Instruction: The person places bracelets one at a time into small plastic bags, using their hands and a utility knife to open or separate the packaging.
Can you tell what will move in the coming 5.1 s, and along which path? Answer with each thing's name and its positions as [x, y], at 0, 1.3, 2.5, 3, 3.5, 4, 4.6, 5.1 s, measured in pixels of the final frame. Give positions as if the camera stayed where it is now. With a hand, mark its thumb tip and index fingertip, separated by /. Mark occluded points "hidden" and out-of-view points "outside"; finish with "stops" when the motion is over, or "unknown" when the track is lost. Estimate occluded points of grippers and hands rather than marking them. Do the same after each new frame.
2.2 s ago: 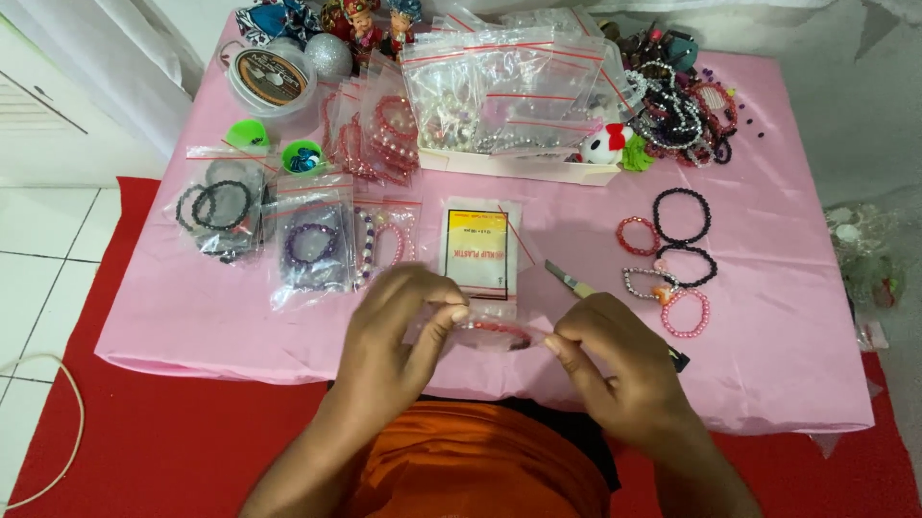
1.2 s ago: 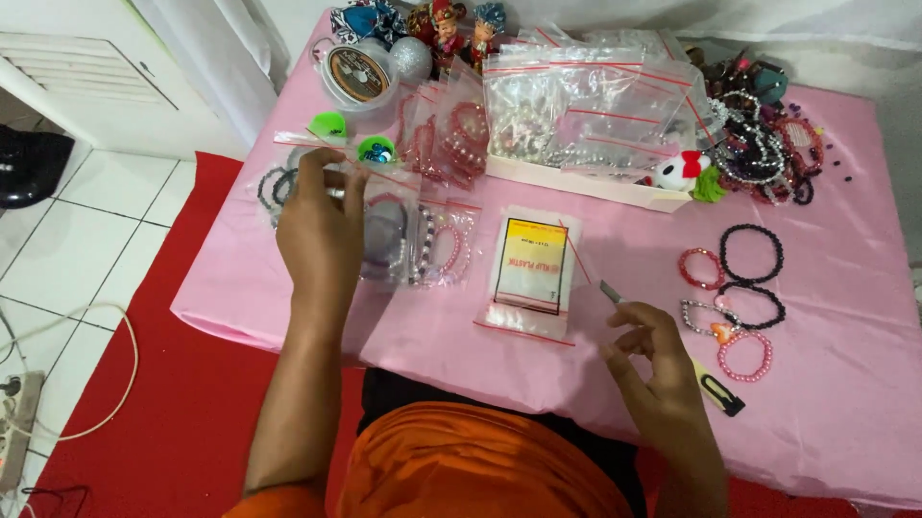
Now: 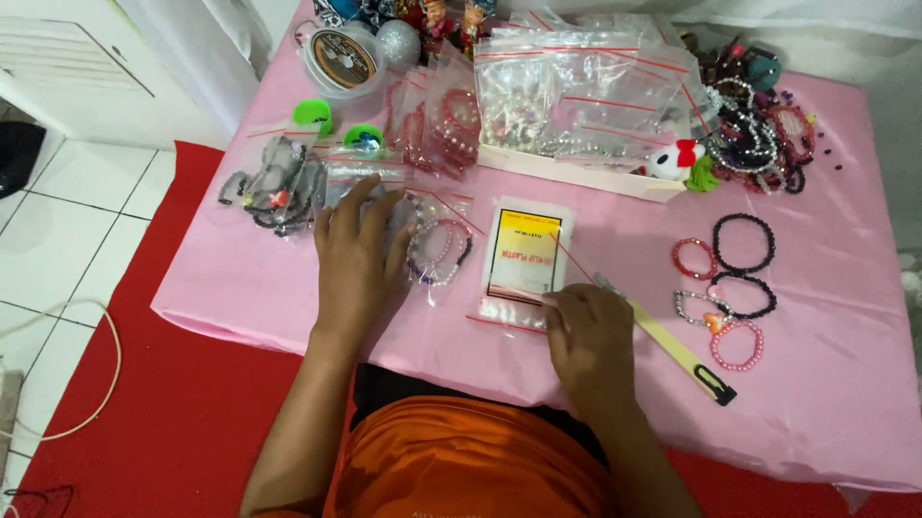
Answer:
small clear zip bag: [540, 273] [581, 298] [574, 385] [556, 321] [580, 322] [538, 285] [569, 308] [588, 317]
silver bracelet with orange charm: [700, 309] [700, 309] [700, 309] [688, 309] [622, 293] [554, 277] [656, 269] [604, 304]
left hand: [411, 227]/[398, 193] [558, 345]/[543, 348] [586, 425]/[589, 355] [546, 344]/[552, 316] [571, 337]/[565, 331] [521, 304]/[520, 299] [555, 322]/[553, 321] [568, 329]/[568, 317]
right hand: [547, 304]/[549, 300] [571, 371]/[570, 353] [590, 366]/[588, 365] [685, 309]/[692, 303] [735, 311]/[732, 298] [582, 296]/[578, 276] [659, 275]/[654, 253] [610, 295]/[595, 270]

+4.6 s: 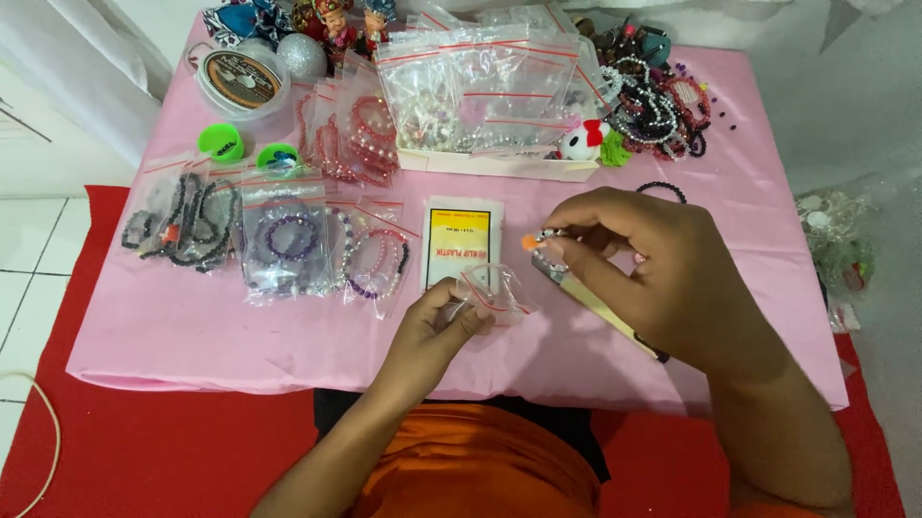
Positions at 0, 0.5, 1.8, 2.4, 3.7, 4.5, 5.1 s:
small clear zip bag: [491, 295] [508, 300] [511, 307] [521, 316] [501, 327] [347, 297] [393, 242]
silver bracelet with orange charm: [549, 246] [509, 288] [513, 303] [528, 319] hidden [351, 306] [399, 247]
left hand: [486, 311]/[484, 311] [496, 316]/[496, 304] [485, 303]/[490, 303] [489, 313]/[489, 305] [488, 312]/[490, 319] [294, 279]/[296, 265] [303, 197]/[270, 150]
right hand: [553, 250]/[547, 230] [516, 277]/[500, 255] [534, 334]/[527, 325] [567, 340]/[551, 336] [512, 321]/[510, 328] [592, 304]/[589, 309] [521, 324]/[518, 320]

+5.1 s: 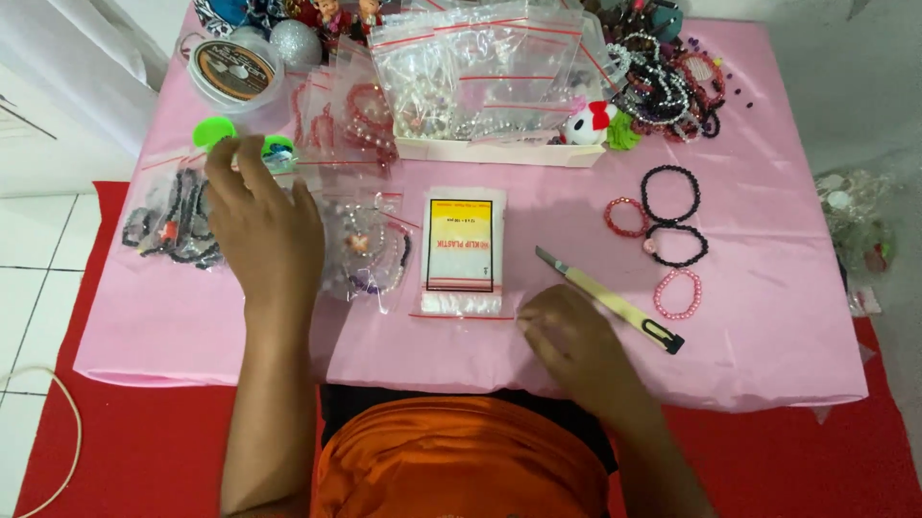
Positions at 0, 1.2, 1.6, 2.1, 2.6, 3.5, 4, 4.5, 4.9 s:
small clear zip bag: hidden hidden hidden hidden [541, 313] [481, 301] [485, 318] [479, 332] [513, 347]
left hand: [294, 192]/[255, 144] [453, 283]/[455, 280] [458, 277]/[458, 277] [460, 279]/[462, 277] [464, 287]/[468, 272] [436, 300]/[407, 292] [486, 347]/[485, 355] [449, 356]/[449, 370] [530, 399]/[521, 320]
right hand: [521, 319]/[519, 315] [484, 294]/[479, 279] [470, 309]/[481, 291] [481, 300]/[489, 297] [596, 303]/[584, 304] [555, 312]/[556, 312] [505, 350]/[514, 367] [528, 344]/[495, 333] [515, 364]/[500, 321]

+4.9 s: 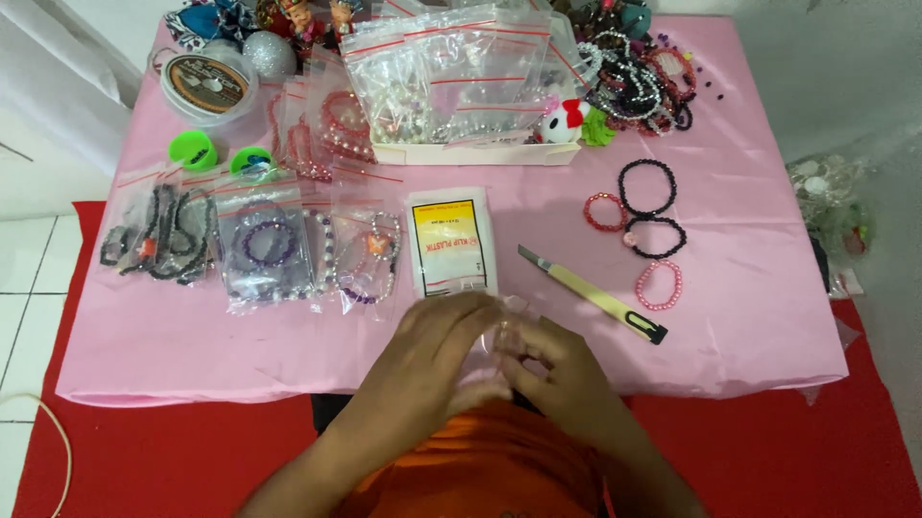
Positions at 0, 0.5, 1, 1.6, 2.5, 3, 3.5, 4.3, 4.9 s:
small clear zip bag: [497, 342] [514, 330] [497, 357] [482, 317] [488, 351] [484, 363] [481, 362] [461, 330] [457, 322]
black bracelet with pink bead: [654, 237] [654, 237] [651, 236] [658, 229] [474, 302] [471, 329] [480, 330] [464, 322] [455, 337]
left hand: [514, 392]/[502, 315] [466, 324]/[484, 308] [499, 325]/[505, 328] [485, 322]/[464, 320] [489, 327]/[494, 302] [481, 325]/[494, 306] [489, 329]/[506, 313] [446, 305]/[451, 295] [452, 319]/[453, 315]
right hand: [501, 360]/[484, 318] [595, 312]/[574, 293] [672, 235]/[663, 238] [664, 230]/[668, 220] [511, 278]/[485, 266] [491, 301]/[480, 308] [493, 292]/[488, 311] [493, 305]/[507, 302] [476, 320]/[472, 307]

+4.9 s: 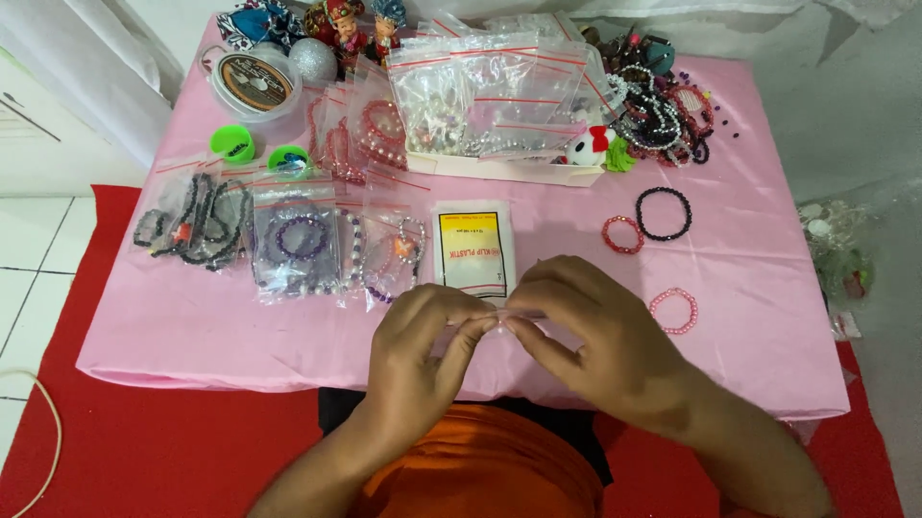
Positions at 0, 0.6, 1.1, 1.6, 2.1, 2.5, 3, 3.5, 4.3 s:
small clear zip bag: [501, 319] [483, 346] [322, 280] [339, 249] [334, 256] stops
black bracelet with pink bead: [495, 333] [484, 346] [330, 297] [345, 251] [346, 262] stops
small clear zip bag: hidden hidden hidden hidden hidden hidden [494, 318] [541, 311] [511, 361]
left hand: [488, 319]/[489, 315] [447, 332]/[449, 325] [248, 225]/[251, 224] [323, 212]/[299, 174] [463, 294]/[461, 288] [471, 300]/[471, 296] [466, 294]/[467, 283] [475, 332]/[474, 293] [540, 383]/[519, 362]
right hand: [510, 322]/[508, 309] [516, 348]/[509, 343] [540, 330]/[532, 317] [500, 325]/[503, 316] [501, 315]/[490, 304] [496, 306]/[492, 307] [495, 333]/[505, 334] [611, 308]/[574, 306] [527, 376]/[552, 395]

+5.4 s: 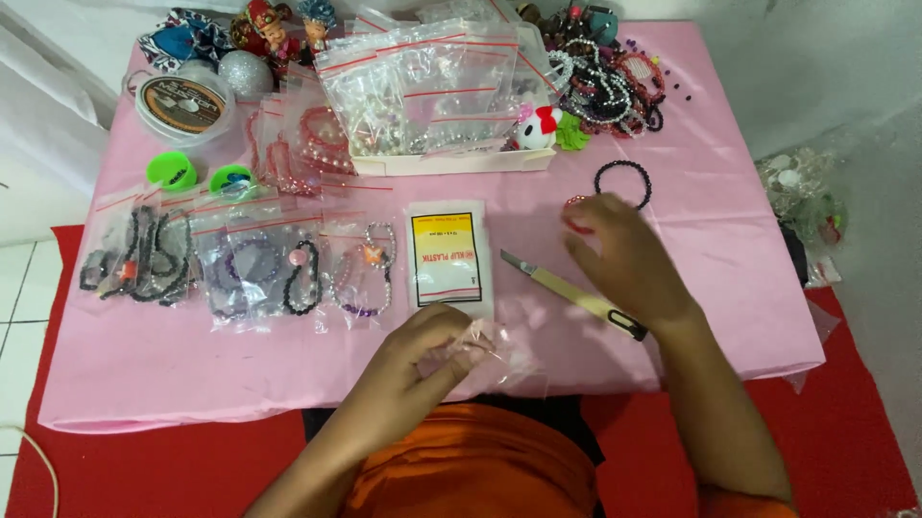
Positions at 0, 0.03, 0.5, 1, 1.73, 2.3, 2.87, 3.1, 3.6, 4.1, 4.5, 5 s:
small clear zip bag: [501, 360] [503, 359] [499, 358] [501, 370] [493, 381] [464, 349] [461, 325] [464, 331] [444, 354] [430, 342] [449, 343] [326, 255]
red bead bracelet: [581, 214] [581, 215] [579, 221] [496, 317] [478, 346] [460, 315] [445, 330] [448, 333] [441, 358] [428, 344] [446, 345] [319, 282]
left hand: [478, 353]/[486, 348] [478, 351]/[484, 348] [484, 353]/[470, 351] [481, 361]/[469, 358] [466, 345]/[479, 328] [427, 317]/[447, 302] [424, 326]/[430, 307] [416, 320]/[421, 313] [434, 342]/[443, 349] [391, 327]/[394, 326] [403, 317]/[416, 317] [293, 227]/[285, 213]
right hand: [565, 236]/[563, 223] [576, 235]/[571, 220] [600, 221]/[592, 216] [523, 322]/[508, 304] [474, 323]/[462, 320] [502, 338]/[498, 326] [523, 326]/[520, 324] [527, 332]/[522, 326] [451, 343]/[452, 345] [463, 347]/[457, 339] [488, 348]/[503, 356] [502, 344]/[515, 356]

